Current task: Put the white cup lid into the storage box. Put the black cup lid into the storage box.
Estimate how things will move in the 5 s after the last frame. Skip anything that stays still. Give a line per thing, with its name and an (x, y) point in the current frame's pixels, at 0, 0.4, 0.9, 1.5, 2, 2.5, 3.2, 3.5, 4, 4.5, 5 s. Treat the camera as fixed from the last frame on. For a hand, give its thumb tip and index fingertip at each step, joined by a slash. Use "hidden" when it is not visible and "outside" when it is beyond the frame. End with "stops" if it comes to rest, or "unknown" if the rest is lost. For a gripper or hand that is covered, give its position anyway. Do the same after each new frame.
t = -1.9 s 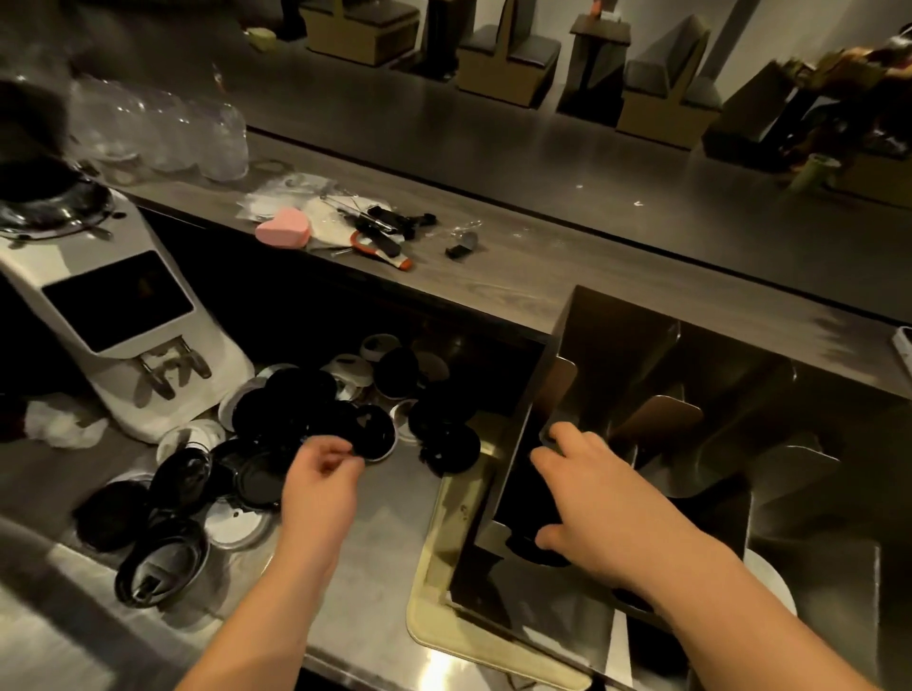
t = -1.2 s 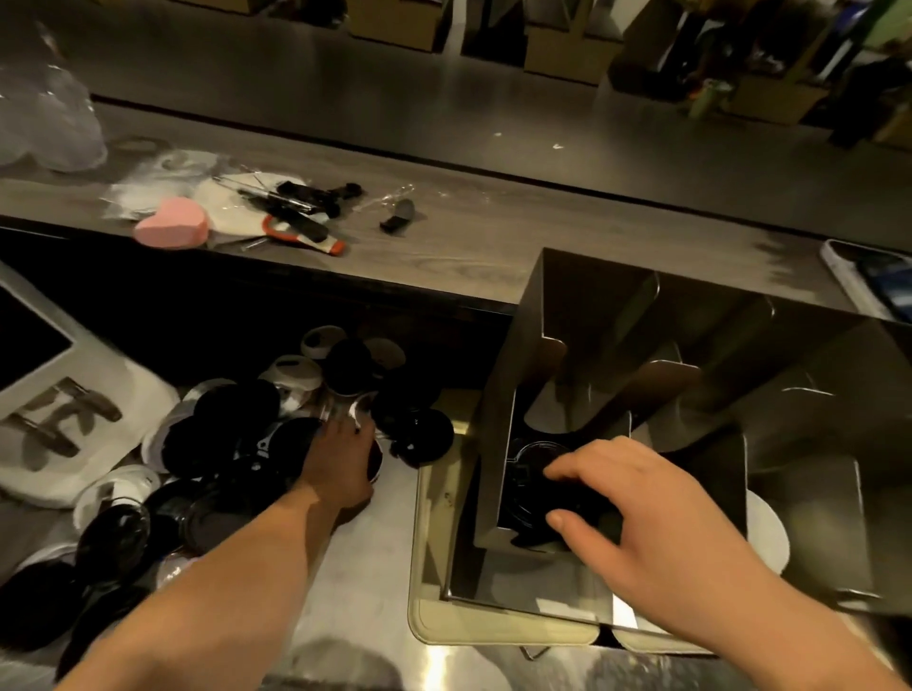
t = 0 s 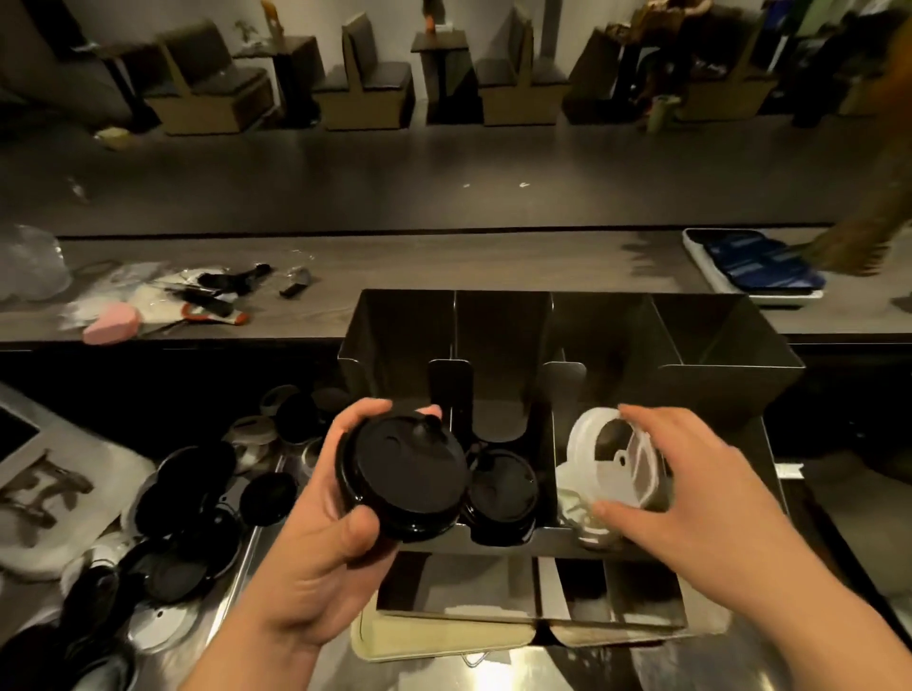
white cup lid: (613, 462) (581, 495) (577, 495) (578, 498) (591, 500) stops
black cup lid: (403, 474) (388, 468) (504, 477) (510, 483) stops
black cup lid: hidden hidden hidden hidden hidden hidden hidden hidden hidden (195, 482) (121, 526)
black cup lid: hidden hidden hidden hidden hidden (276, 475) (355, 462) (341, 475) (321, 488) (289, 489) (229, 476)
left hand: (402, 529)/(399, 409) (431, 506)/(371, 455) (538, 515)/(498, 445) (546, 509)/(504, 441) (534, 523)/(507, 448) (250, 565)/(253, 559) (292, 444)/(300, 397) (298, 473)/(314, 436) (290, 502)/(311, 463) (218, 483)/(217, 438) (104, 458)/(183, 432)
right hand: (582, 504)/(607, 396) (578, 522)/(568, 456) (577, 518)/(568, 443) (575, 515)/(565, 457) (578, 490)/(572, 434) (223, 591)/(211, 584) (306, 465)/(327, 427) (307, 500)/(318, 467) (311, 504)/(333, 465) (273, 481)/(293, 464) (215, 460)/(210, 409)

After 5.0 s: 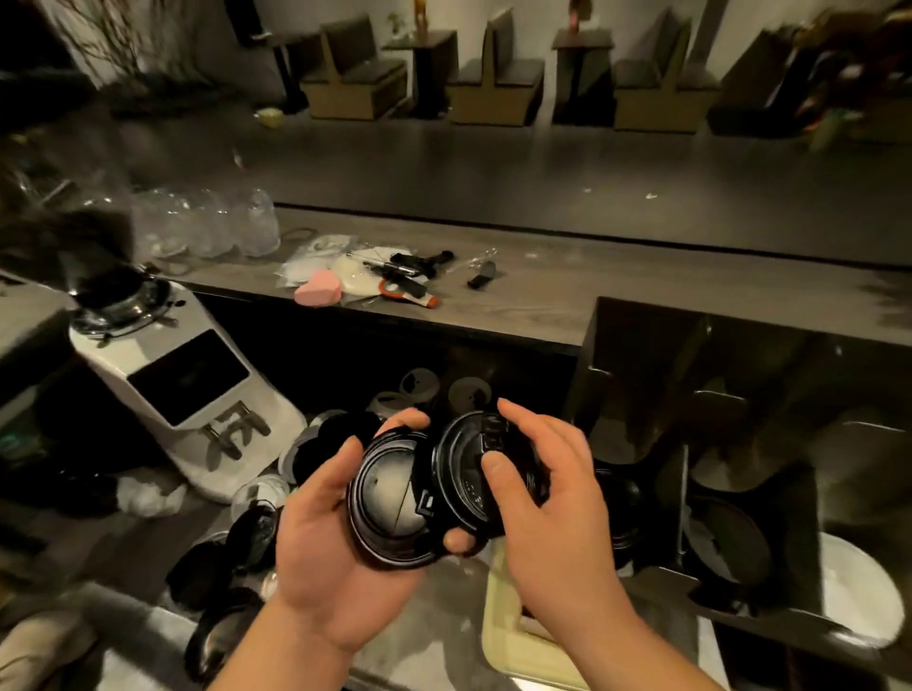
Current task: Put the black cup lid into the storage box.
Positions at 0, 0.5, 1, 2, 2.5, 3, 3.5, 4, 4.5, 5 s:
black cup lid: (399, 499) (571, 544) (609, 521) (536, 438) (605, 498) (614, 506) (633, 512) (622, 506) stops
black cup lid: (484, 470) (692, 539) (675, 497) (603, 504) hidden hidden hidden hidden hidden hidden
black cup lid: hidden hidden hidden hidden hidden hidden (498, 510) (475, 520) (463, 525) (472, 520)
left hand: (389, 428)/(451, 416) (574, 488)/(630, 458) (609, 484)/(639, 441) (600, 508)/(550, 377) (630, 549)/(630, 426) (617, 559)/(638, 465) (614, 520)/(633, 457) (413, 478)/(432, 459) (436, 493)/(475, 462) (428, 488)/(424, 421)
right hand: (487, 453)/(493, 401) (709, 594)/(678, 454) (708, 468)/(670, 440) (588, 536)/(590, 470) (670, 486)/(653, 460) (712, 485)/(700, 477) (671, 471)/(658, 464) (409, 500)/(403, 498) (442, 549)/(474, 503) (439, 548)/(484, 491)

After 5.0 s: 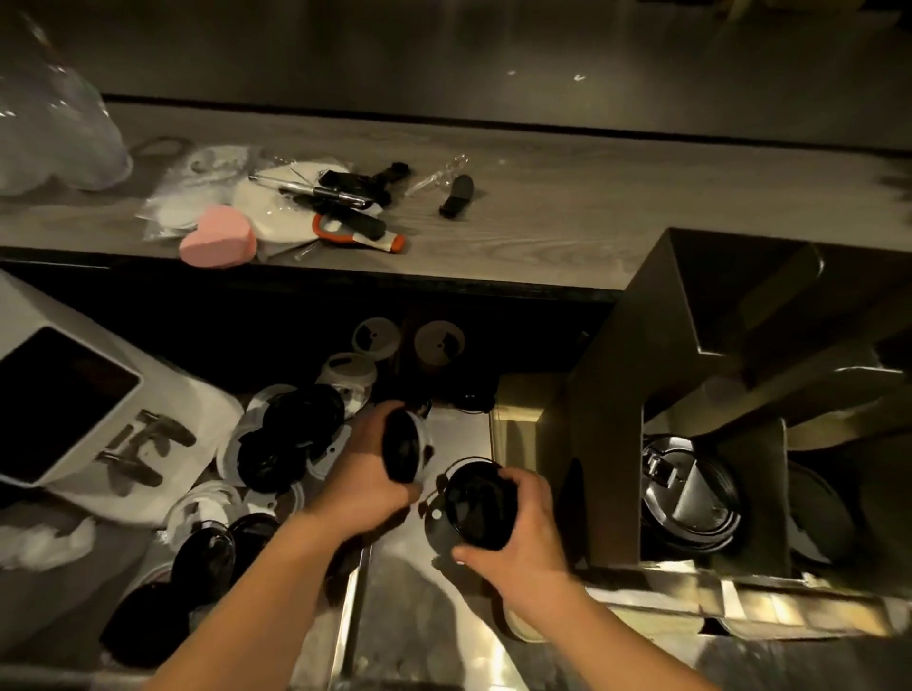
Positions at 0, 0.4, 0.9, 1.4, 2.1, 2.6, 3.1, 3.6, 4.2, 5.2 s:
white cup lid: (419, 445) (419, 535) (834, 644) outside (861, 507) (829, 492) (797, 507) outside outside outside
black cup lid: (480, 504) (471, 555) (724, 575) outside (818, 497) (827, 500) (767, 488) (791, 511) stops
black cup lid: (399, 446) (376, 544) (733, 653) outside (784, 543) (753, 518) (734, 520) (850, 543) outside (871, 512)
left hand: (424, 481)/(403, 399) (434, 621)/(410, 469) outside/(711, 507) outside (775, 562)/(857, 453) (770, 554)/(802, 429) (740, 579)/(785, 443) (833, 615)/(907, 438) outside (834, 494)/(841, 431)
right hand: (453, 551)/(494, 475) (439, 673)/(486, 506) outside/(813, 511) outside (837, 544)/(859, 478) (848, 540)/(903, 540) (788, 505)/(808, 460) outside outside outside

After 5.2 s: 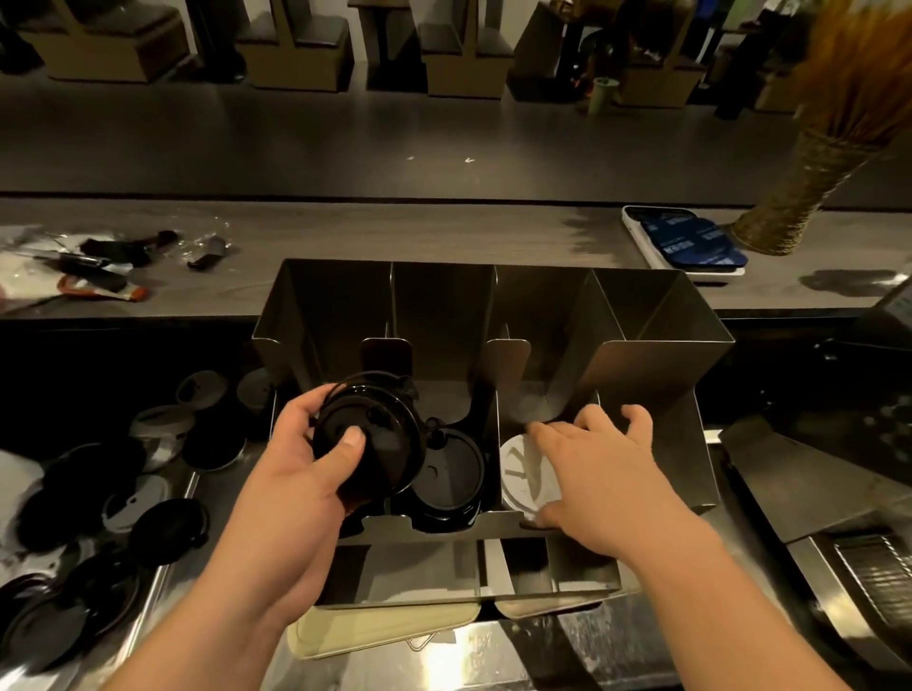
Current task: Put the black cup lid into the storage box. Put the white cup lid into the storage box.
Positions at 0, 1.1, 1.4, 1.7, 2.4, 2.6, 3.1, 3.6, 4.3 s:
white cup lid: (530, 473) (543, 457) stops
black cup lid: (368, 439) (393, 439) (421, 455) (448, 457) (429, 468) (432, 469) stops
black cup lid: hidden hidden hidden hidden hidden hidden hidden (218, 475) (137, 453)
left hand: (358, 432)/(358, 385) (375, 456)/(377, 425) (409, 470)/(401, 438) (305, 442)/(299, 431) (170, 432)/(144, 438) (42, 445)/(4, 447) (204, 471)/(209, 438) (198, 506)/(221, 474) (161, 459)/(155, 424)
right hand: (527, 495)/(520, 419) (494, 462)/(491, 391) (401, 517)/(416, 410) (429, 510)/(433, 425) (403, 501)/(413, 411) (406, 512)/(404, 401) (116, 548)/(113, 539) (248, 471)/(268, 433) (247, 472)/(255, 463)

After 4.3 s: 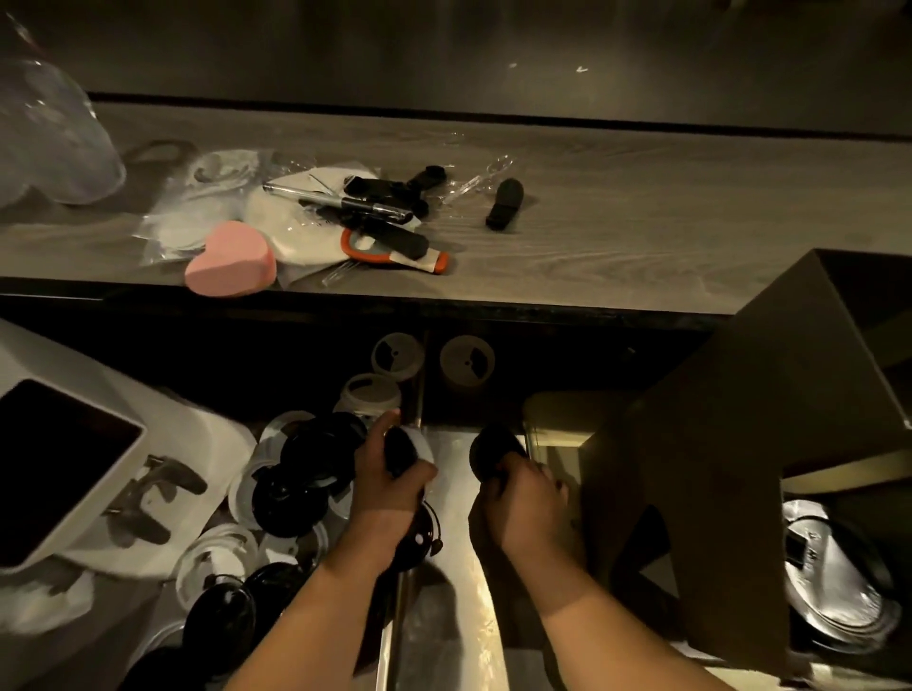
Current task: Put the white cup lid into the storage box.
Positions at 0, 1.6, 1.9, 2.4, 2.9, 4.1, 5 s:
black cup lid: (496, 453) outside outside outside outside outside outside
white cup lid: (418, 450) outside outside outside (824, 557) outside outside
black cup lid: (399, 452) hidden hidden hidden hidden (884, 646) outside
left hand: (431, 464)/(407, 415) outside outside unknown
right hand: (496, 475)/(497, 461) outside outside outside outside outside outside

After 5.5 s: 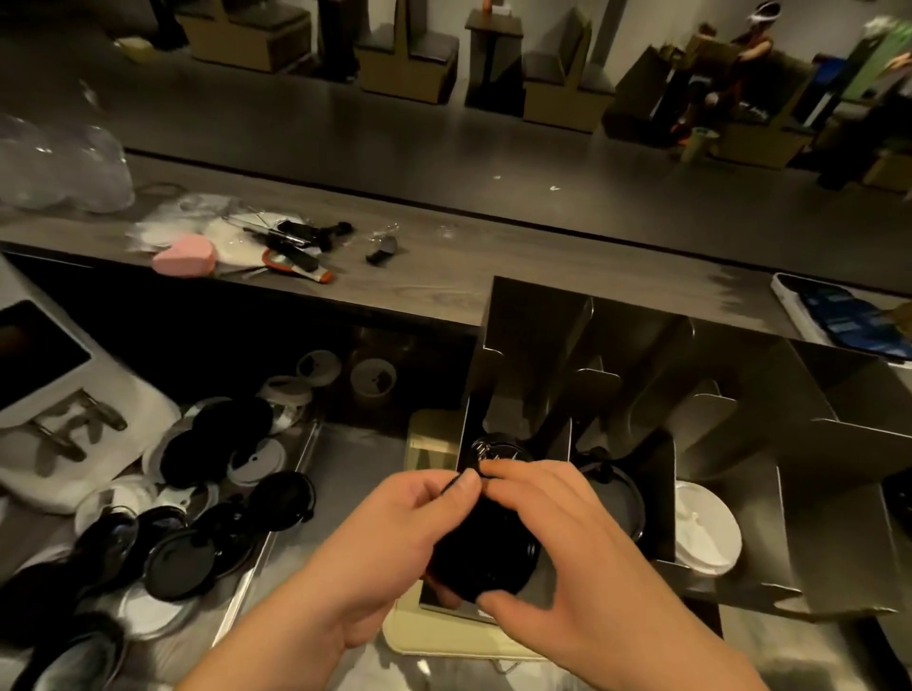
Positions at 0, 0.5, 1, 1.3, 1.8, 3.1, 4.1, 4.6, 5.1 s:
black cup lid: (484, 541) (491, 473) (491, 461) stops
white cup lid: (373, 378) (373, 378) (373, 378) (373, 402) hidden (300, 474) (443, 511) (522, 541) (502, 438)
black cup lid: hidden hidden hidden hidden hidden (370, 405) (530, 522) (601, 554) (613, 486)
left hand: (480, 469)/(507, 509) (367, 443)/(373, 456) (381, 422)/(376, 405) (373, 436)/(374, 403) (419, 422)/(416, 412) (329, 420)/(343, 428) (541, 418)/(565, 465) (612, 456)/(626, 544) (529, 504)/(509, 383)
right hand: (471, 603)/(455, 488) (456, 487)/(482, 429) (472, 468)/(488, 435) (479, 446)/(490, 441) (484, 491)/(482, 460) (350, 490)/(403, 378) (559, 599)/(548, 473) (596, 617)/(612, 483) (582, 483)/(649, 490)

